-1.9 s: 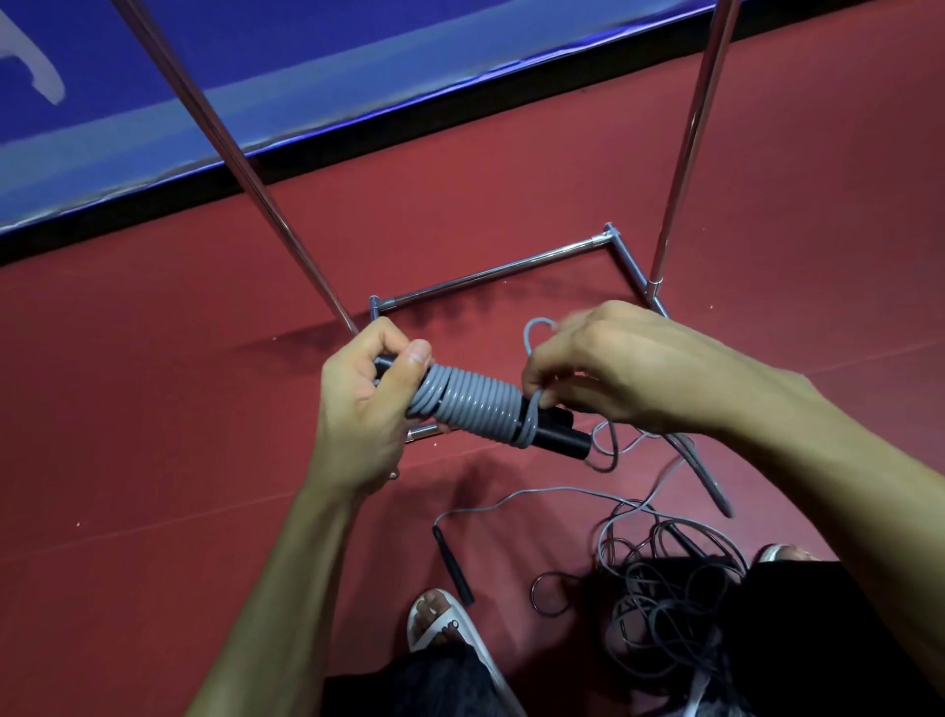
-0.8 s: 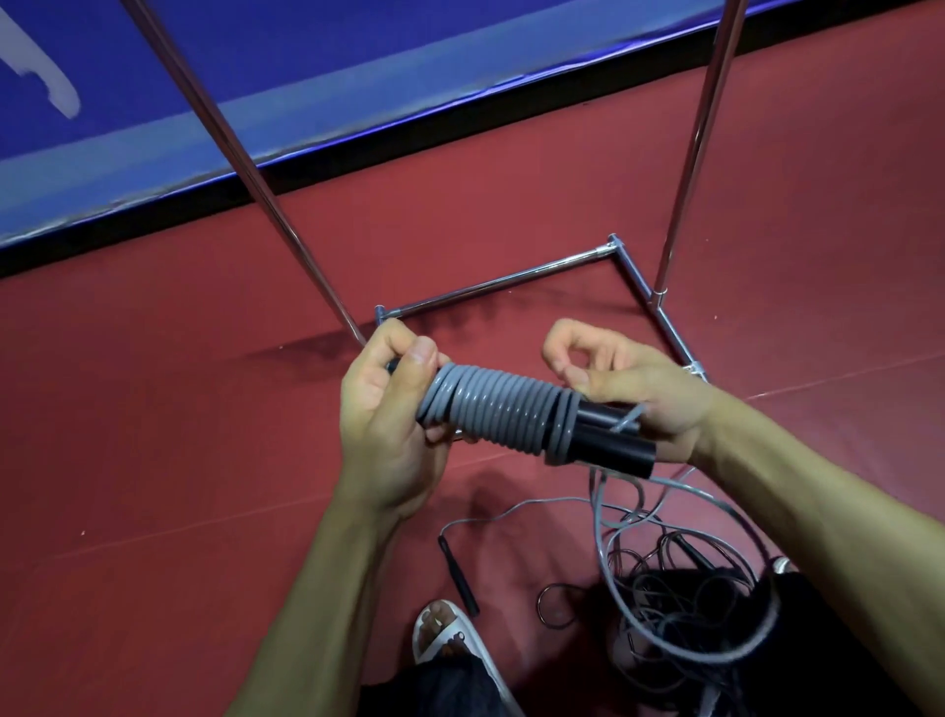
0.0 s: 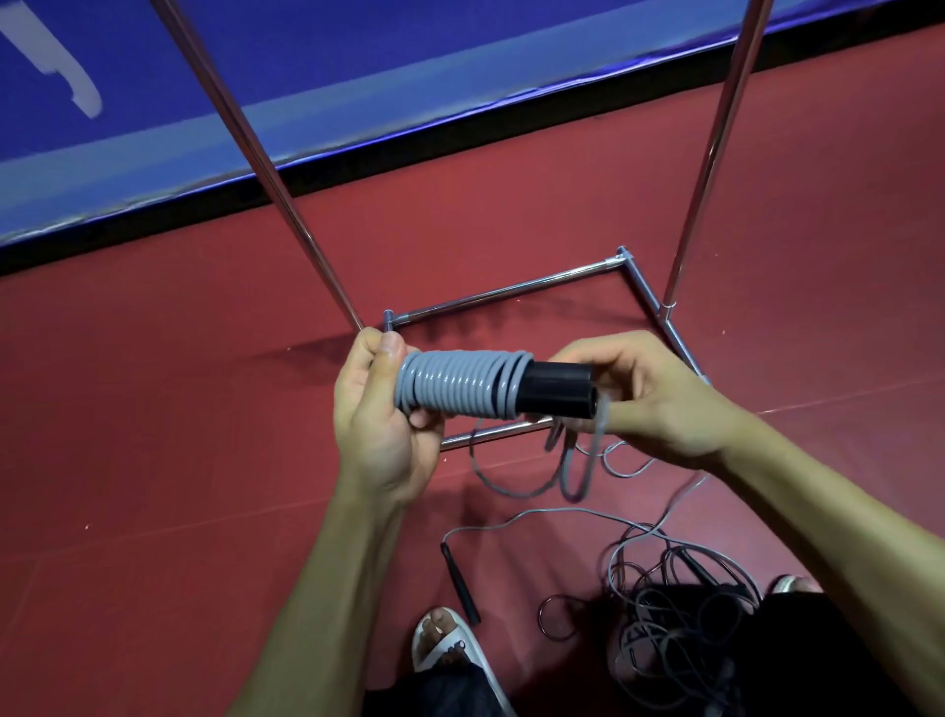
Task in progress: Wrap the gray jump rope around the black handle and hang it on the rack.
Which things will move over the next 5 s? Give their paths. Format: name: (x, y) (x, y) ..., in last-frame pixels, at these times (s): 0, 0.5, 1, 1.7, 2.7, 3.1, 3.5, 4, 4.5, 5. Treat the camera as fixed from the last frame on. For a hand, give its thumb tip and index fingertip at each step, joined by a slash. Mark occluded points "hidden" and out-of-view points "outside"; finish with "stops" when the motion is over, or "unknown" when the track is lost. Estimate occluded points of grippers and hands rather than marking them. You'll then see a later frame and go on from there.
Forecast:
gray jump rope with black handles: (475, 383) (445, 362) (466, 375) (451, 354) (468, 373) (498, 411) (499, 428) (491, 408) (497, 417) (471, 371)
left hand: (397, 332)/(392, 364) (367, 327)/(374, 359) (387, 330)/(387, 367) (364, 327)/(377, 363) (392, 332)/(394, 361) (430, 343)/(425, 381) (440, 343)/(428, 375) (414, 334)/(420, 365) (419, 334)/(426, 364) (386, 331)/(401, 362)
right hand: (550, 426)/(535, 395) (636, 415)/(505, 368) (527, 446)/(528, 403) (480, 496)/(502, 415) (544, 372)/(559, 370) (576, 429)/(584, 403) (562, 432)/(572, 410) (588, 407)/(587, 394) (559, 405)/(564, 396) (527, 425)/(518, 331)

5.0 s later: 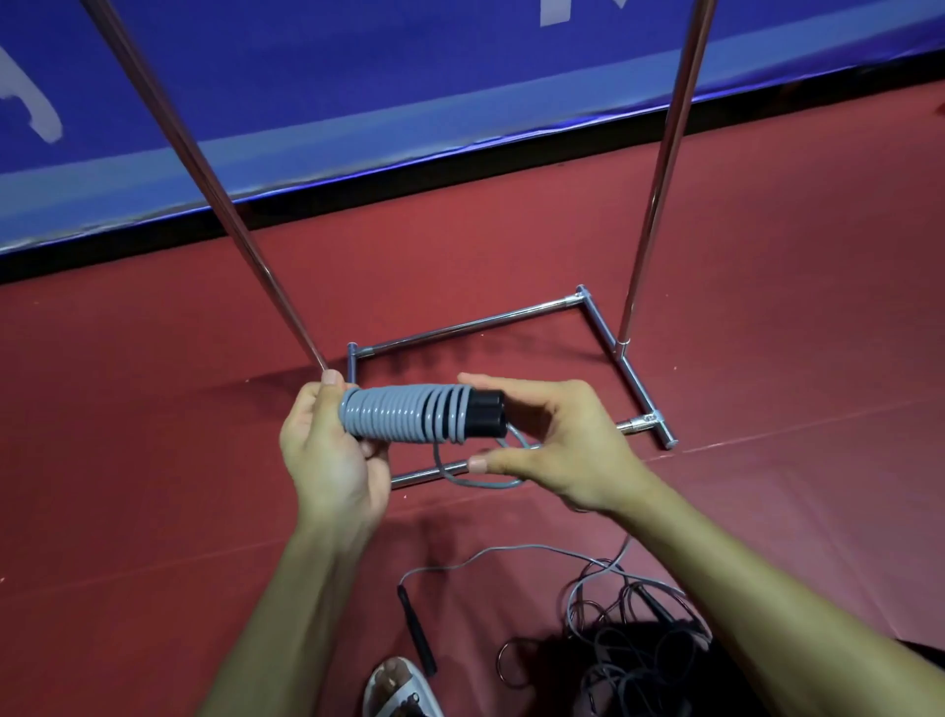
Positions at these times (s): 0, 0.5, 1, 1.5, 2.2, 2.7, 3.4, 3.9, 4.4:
gray jump rope with black handles: (413, 412) (417, 392) (443, 380) (464, 381) (448, 390) (428, 396) (440, 412) (428, 422) (432, 452)
left hand: (332, 371)/(343, 403) (324, 362)/(342, 391) (356, 353)/(362, 386) (379, 350)/(394, 379) (367, 359)/(376, 390) (343, 358)/(357, 388) (372, 370)/(374, 403) (357, 371)/(357, 407) (357, 385)/(357, 417)
right hand: (468, 466)/(458, 374) (456, 414)/(449, 398) (497, 380)/(498, 409) (508, 358)/(521, 404) (487, 372)/(477, 441) (464, 428)/(497, 435) (509, 421)/(510, 414) (491, 430)/(509, 432) (501, 438)/(501, 430)

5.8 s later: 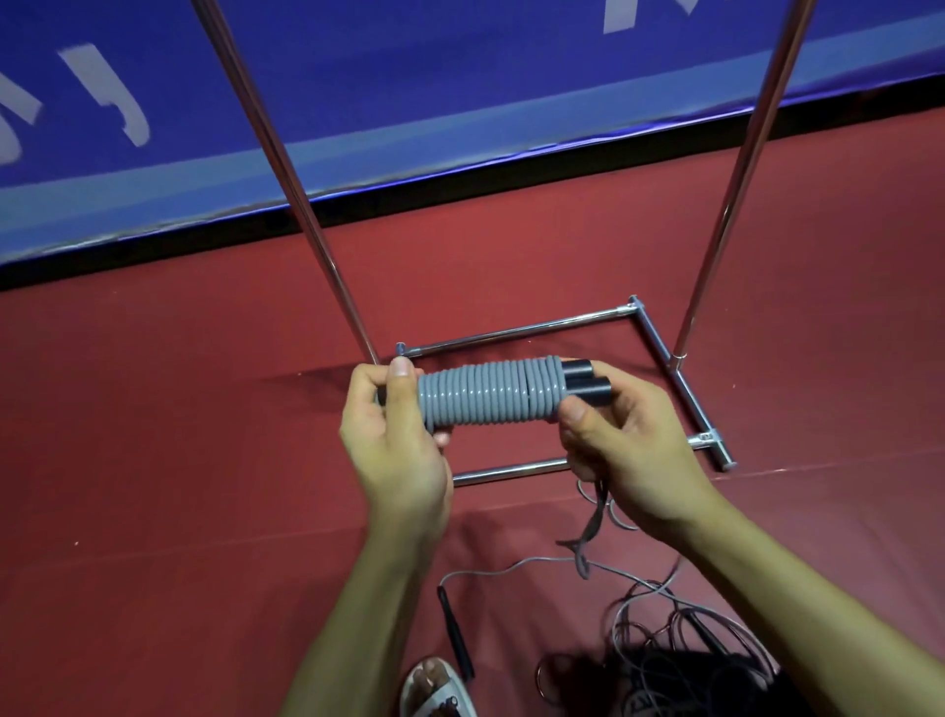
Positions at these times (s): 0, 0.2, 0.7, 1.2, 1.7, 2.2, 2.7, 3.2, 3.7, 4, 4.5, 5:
gray jump rope with black handles: (495, 392) (498, 388) (497, 399) (492, 391) (496, 407) (507, 450) (511, 458) (532, 478) (512, 461) (502, 475) (491, 429) (503, 421)
left hand: (398, 359)/(408, 392) (417, 360)/(422, 392) (418, 366)/(422, 396) (403, 365)/(411, 400) (420, 372)/(424, 408) (445, 385)/(438, 418) (437, 382)/(430, 408) (482, 395)/(457, 421) (433, 384)/(425, 411) (429, 383)/(428, 412) (411, 378)/(421, 407) (420, 384)/(435, 412)
right hand: (548, 400)/(543, 395) (559, 387)/(550, 427) (551, 408)/(602, 440) (573, 388)/(574, 423) (571, 430)/(591, 417) (591, 483)/(592, 451) (639, 485)/(592, 451) (608, 484)/(603, 465) (632, 490)/(610, 458) (587, 478)/(574, 458) (538, 423)/(523, 396) (528, 433)/(534, 393)

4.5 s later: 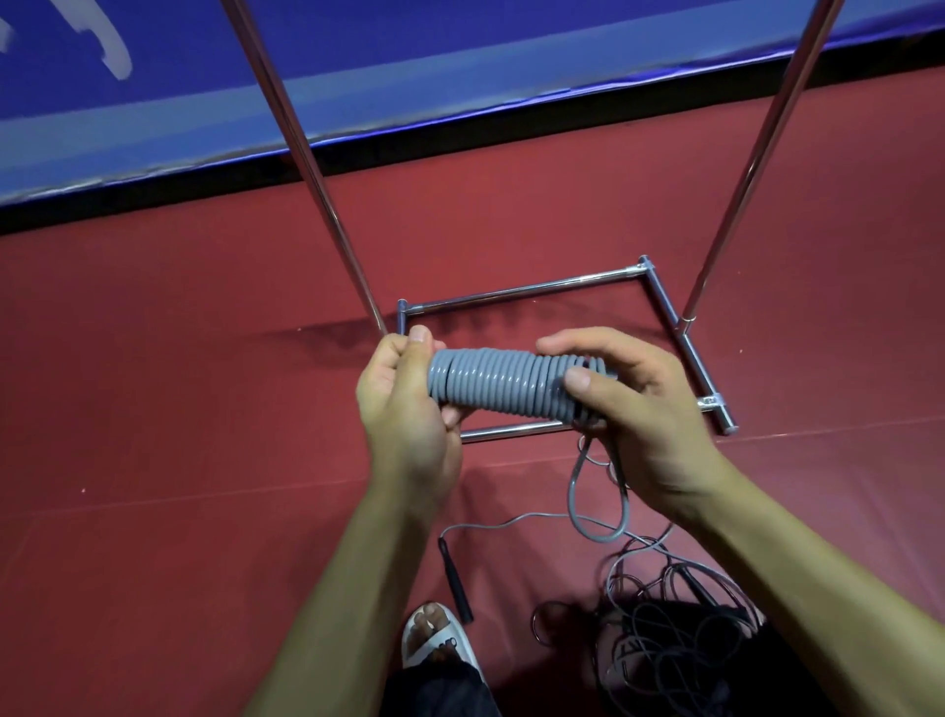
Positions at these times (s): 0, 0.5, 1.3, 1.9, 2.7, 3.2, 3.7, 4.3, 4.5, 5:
gray jump rope with black handles: (505, 381) (517, 373) (571, 335) (569, 350) (547, 366) (555, 357) (545, 367) (547, 379) (547, 382) (547, 392)
left hand: (419, 328)/(430, 358) (429, 334)/(445, 364) (505, 328)/(507, 339) (523, 335)/(519, 298) (498, 348)/(498, 297) (515, 330)/(535, 328) (536, 366)/(529, 360) (542, 375)/(537, 377) (546, 391)/(538, 376) (540, 392)/(539, 392)
right hand: (558, 374)/(541, 346) (545, 385)/(552, 344) (613, 321)/(589, 368) (611, 354)/(625, 366) (525, 440)/(526, 441) (552, 368)/(552, 408) (544, 378)/(550, 409) (553, 398)/(555, 424) (546, 402)/(564, 420) (547, 404)/(588, 431)

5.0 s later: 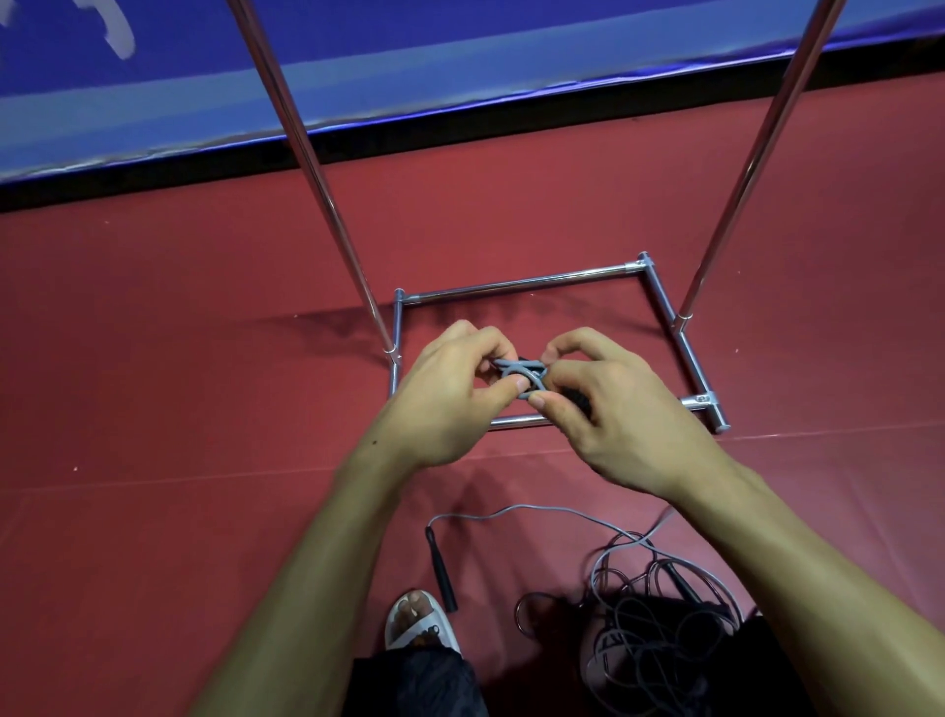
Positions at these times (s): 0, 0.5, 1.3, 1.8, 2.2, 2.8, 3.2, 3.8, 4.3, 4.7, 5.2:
gray jump rope with black handles: (529, 378) (533, 366) (564, 370) (567, 364) (566, 376) (563, 383) (563, 391) (566, 399) (560, 422) stops
left hand: (522, 379)/(519, 378) (509, 355)/(506, 354) (515, 340)/(507, 342) (512, 340)/(509, 343) (516, 345)/(517, 347) (520, 370)/(535, 359) (524, 378)/(530, 373) (529, 388)/(534, 385) (533, 397)/(536, 400) stops
right hand: (528, 391)/(566, 418) (525, 378)/(550, 404) (516, 379)/(556, 339) (530, 370)/(532, 326) (543, 361)/(541, 340) (538, 394)/(542, 367) (536, 396)/(540, 369) (536, 408)/(543, 372) (535, 408)/(535, 372) (536, 414)/(531, 380) (541, 418)/(542, 389)

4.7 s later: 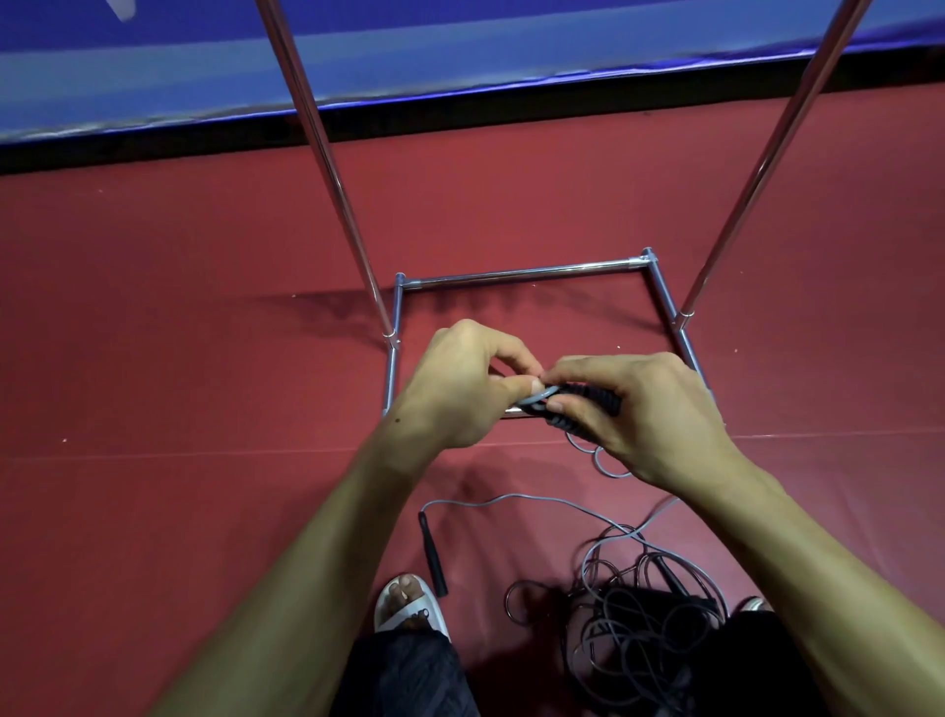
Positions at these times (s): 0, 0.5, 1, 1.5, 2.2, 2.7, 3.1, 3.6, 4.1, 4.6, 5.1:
gray jump rope with black handles: (569, 401) (567, 402) (578, 406) (568, 401) (573, 388) (573, 363) (571, 395) (562, 375) (554, 370) (544, 377) (575, 396)
left hand: (535, 383)/(546, 388) (534, 381)/(547, 389) (536, 386)/(532, 392) (542, 375)/(539, 384) (523, 374)/(490, 372) (529, 362)/(501, 362) (556, 376)/(503, 377) (524, 343)/(489, 335) (512, 336)/(460, 334) (507, 346)/(461, 342) (560, 377)/(497, 371)
right hand: (545, 399)/(540, 365) (549, 403)/(552, 374) (552, 415)/(553, 381) (525, 426)/(547, 383) (547, 409)/(532, 338) (540, 360)/(544, 360) (536, 408)/(573, 391) (548, 420)/(544, 334) (553, 400)/(545, 333) (542, 424)/(546, 347) (537, 372)/(549, 359)

